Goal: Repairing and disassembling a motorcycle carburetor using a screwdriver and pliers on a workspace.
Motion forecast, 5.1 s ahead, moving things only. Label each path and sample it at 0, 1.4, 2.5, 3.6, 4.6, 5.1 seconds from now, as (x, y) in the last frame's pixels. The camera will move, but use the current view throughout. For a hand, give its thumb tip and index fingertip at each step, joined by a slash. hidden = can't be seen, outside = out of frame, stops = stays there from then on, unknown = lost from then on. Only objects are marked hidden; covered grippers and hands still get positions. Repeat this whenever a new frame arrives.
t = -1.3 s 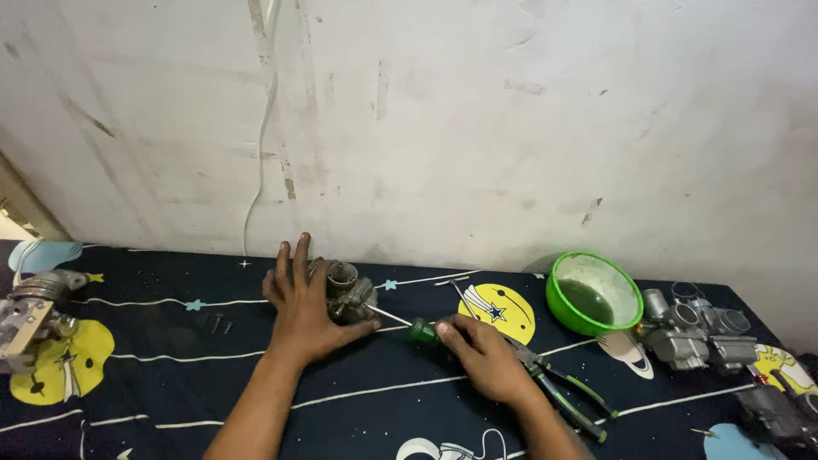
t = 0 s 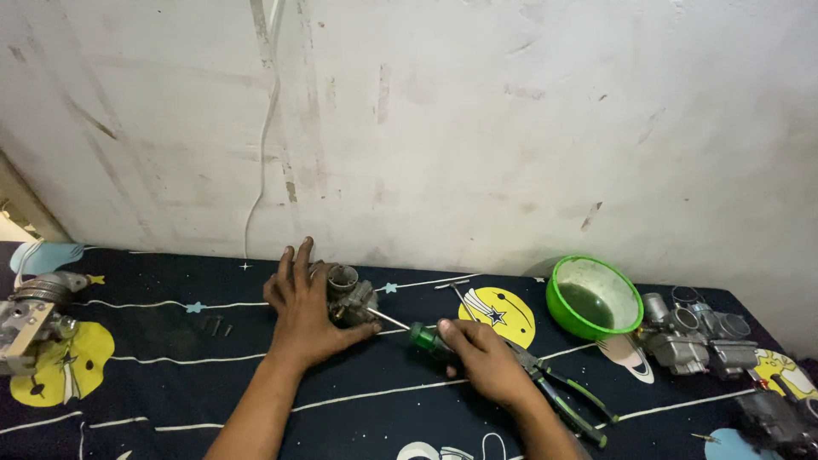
right hand: (440, 324)/(442, 350) (410, 353)/(419, 321) (417, 340)/(421, 327) (414, 348)/(431, 325) (412, 359)/(427, 325) (424, 347)/(428, 325)

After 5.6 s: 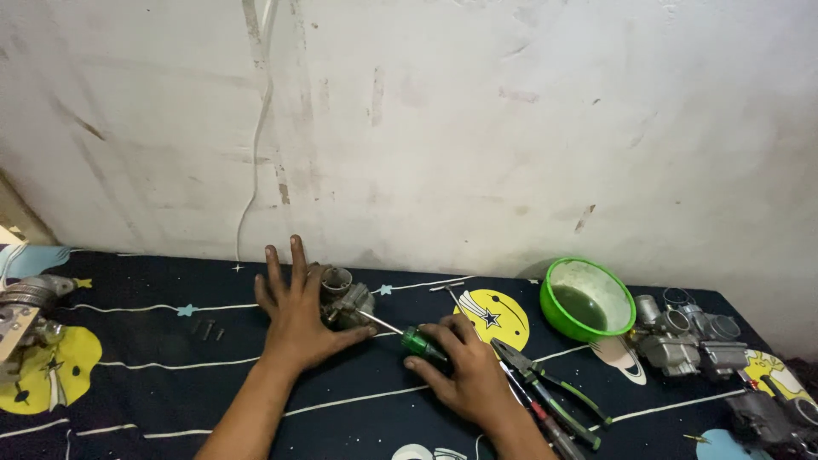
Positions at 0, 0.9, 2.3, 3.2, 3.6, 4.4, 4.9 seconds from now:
green-handled screwdriver: (413, 340) (417, 342) (429, 332) (454, 322) (456, 327) (437, 345) (437, 345)
right hand: (409, 366)/(420, 328) (410, 365)/(421, 330) (423, 346)/(438, 324) (445, 334)/(461, 318) (444, 336)/(465, 321) (355, 319)/(359, 307) (355, 321)/(359, 312)

